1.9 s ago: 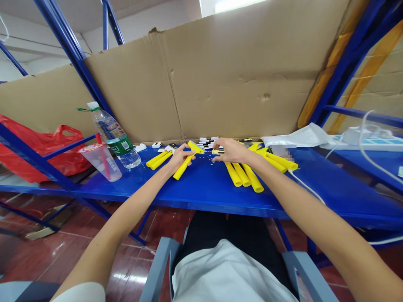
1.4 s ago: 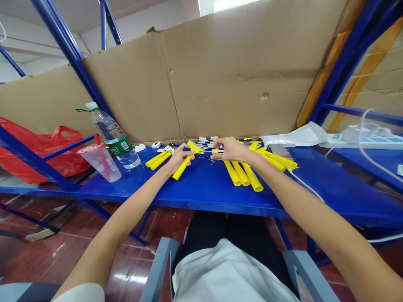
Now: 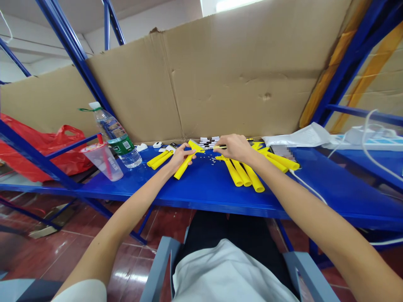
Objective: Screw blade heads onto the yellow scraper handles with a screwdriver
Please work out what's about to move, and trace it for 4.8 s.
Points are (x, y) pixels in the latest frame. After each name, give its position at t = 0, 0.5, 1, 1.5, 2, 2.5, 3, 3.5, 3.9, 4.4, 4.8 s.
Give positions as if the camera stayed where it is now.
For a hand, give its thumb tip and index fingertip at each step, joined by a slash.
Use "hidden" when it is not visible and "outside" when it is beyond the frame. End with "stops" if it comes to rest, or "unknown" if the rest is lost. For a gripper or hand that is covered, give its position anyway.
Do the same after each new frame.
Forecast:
yellow scraper: (187, 161) (187, 162) (186, 162) (186, 163) (186, 163) (186, 162) (186, 161) (185, 158) (179, 148) (183, 151) (182, 152)
yellow and black screwdriver: (217, 148) (217, 147) (217, 149) (216, 151) (215, 151) (216, 152) (216, 153) (217, 151) (218, 138) (224, 135) (238, 134)
left hand: (197, 152)/(189, 148) (197, 152)/(189, 148) (197, 152)/(189, 149) (197, 153)/(189, 149) (196, 152)/(188, 149) (197, 152)/(188, 149) (196, 150)/(188, 147) (194, 146)/(186, 144) (182, 137)/(177, 136) (187, 139)/(184, 136) (187, 137)/(185, 137)
right hand: (214, 149)/(216, 148) (213, 148)/(213, 149) (213, 150)/(213, 151) (214, 155)/(215, 151) (213, 153)/(216, 154) (213, 153)/(217, 156) (211, 150)/(217, 156) (209, 147)/(215, 154) (208, 140)/(219, 145) (218, 136)/(222, 141) (236, 139)/(240, 138)

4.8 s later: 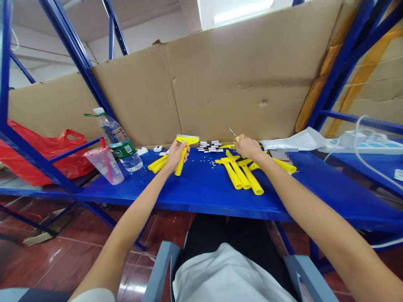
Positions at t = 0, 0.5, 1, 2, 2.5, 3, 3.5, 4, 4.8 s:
yellow scraper: (183, 155) (183, 156) (185, 159) (194, 146) (200, 145) (194, 141) (199, 137) (194, 141) (194, 144)
yellow and black screwdriver: (237, 138) (239, 143) (223, 137) (243, 128) (226, 138) (216, 148) (218, 146) (218, 147) (233, 136)
black and white card sleeve: hidden hidden hidden (219, 138) (212, 158) (198, 171) (201, 170) (201, 169) (210, 149)
left hand: (188, 141)/(186, 141) (188, 141)/(186, 146) (194, 148)/(190, 151) (197, 133)/(196, 138) (201, 129)/(201, 139) (187, 127)/(197, 133) (208, 130)/(204, 133) (195, 130)/(203, 134) (197, 132)/(200, 137)
right hand: (236, 143)/(239, 142) (240, 152)/(241, 146) (219, 143)/(222, 141) (229, 130)/(234, 135) (210, 149)/(223, 144) (202, 157)/(213, 153) (202, 160)/(215, 152) (204, 160)/(215, 153) (218, 141)/(220, 140)

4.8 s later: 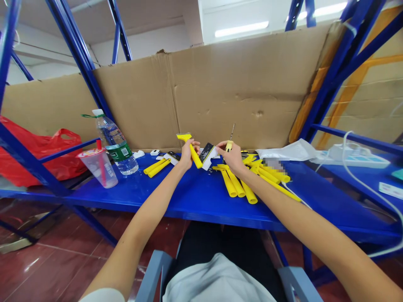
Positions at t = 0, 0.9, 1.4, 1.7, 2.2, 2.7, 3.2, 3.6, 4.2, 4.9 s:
yellow scraper: (191, 149) (203, 155) (201, 156) (199, 154) (198, 154) (181, 145) (182, 146) (193, 146) (197, 145) (201, 145)
yellow and black screwdriver: (230, 143) (238, 141) (226, 146) (227, 145) (232, 141) (227, 145) (222, 148) (225, 146) (234, 143) (229, 145)
black and white card sleeve: (207, 155) (217, 154) (214, 154) (209, 150) (210, 147) (206, 152) (206, 158) (206, 155) (215, 148) (221, 159)
left hand: (195, 138)/(198, 143) (215, 146)/(214, 150) (213, 146)/(208, 151) (208, 142)/(204, 150) (206, 140)/(204, 146) (173, 133)/(184, 140) (174, 134)/(184, 140) (188, 133)/(199, 143) (199, 134)/(203, 146) (203, 136)/(203, 143)
right hand: (215, 148)/(217, 147) (223, 143)/(226, 142) (214, 144)/(215, 149) (214, 143)/(216, 146) (221, 138)/(221, 142) (213, 144)/(218, 147) (209, 148)/(215, 152) (210, 145)/(215, 151) (221, 138)/(224, 145) (218, 140)/(224, 149)

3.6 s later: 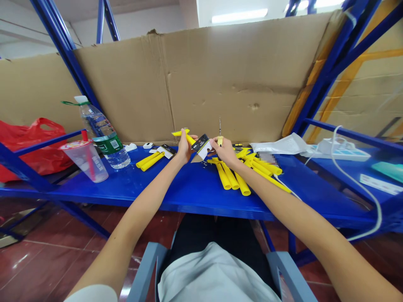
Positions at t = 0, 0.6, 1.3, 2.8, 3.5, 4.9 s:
yellow scraper: (188, 138) (192, 138) (196, 138) (195, 134) (201, 126) (199, 125)
yellow and black screwdriver: (220, 139) (229, 136) (225, 139) (216, 142) (220, 141) (221, 140)
black and white card sleeve: (201, 148) (210, 141) (216, 152) (202, 143) (207, 136) (206, 134)
left hand: (182, 125)/(194, 136) (194, 126)/(198, 138) (198, 128)/(198, 136) (197, 127)/(196, 134) (206, 136)/(205, 140) (206, 135)/(203, 139)
right hand: (206, 138)/(210, 144) (217, 131)/(219, 138) (213, 133)/(219, 142) (204, 142)/(208, 147) (205, 138)/(211, 142) (206, 136)/(211, 141)

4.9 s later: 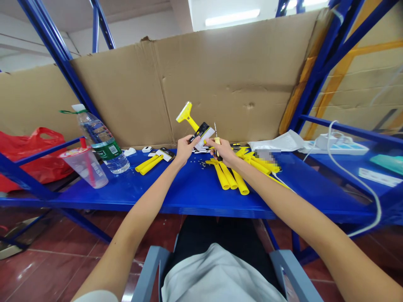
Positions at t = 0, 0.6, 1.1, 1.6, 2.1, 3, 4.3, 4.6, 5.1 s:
yellow scraper: (195, 127) (195, 127) (190, 126) (192, 129) (190, 131) (194, 130) (191, 144) (201, 155) (206, 152)
yellow and black screwdriver: (217, 141) (216, 141) (217, 141) (217, 143) (215, 148) (217, 145) (208, 153) (211, 152) (218, 143)
black and white card sleeve: (202, 136) (202, 136) (202, 132) (203, 131) (202, 134) (202, 134) (185, 131) (195, 136) (204, 134)
left hand: (202, 137)/(200, 140) (194, 131)/(194, 133) (207, 139)/(208, 137) (205, 137)/(207, 143) (206, 137)/(207, 141) (202, 136)/(202, 136) (181, 127)/(180, 131) (194, 130)/(191, 135) (203, 135)/(203, 137)
right hand: (203, 138)/(207, 142) (201, 141)/(207, 143) (203, 137)/(211, 142) (205, 134)/(208, 142) (203, 137)/(210, 142) (210, 136)/(210, 136) (198, 152)/(201, 152) (199, 141)/(201, 146) (205, 135)/(211, 138)

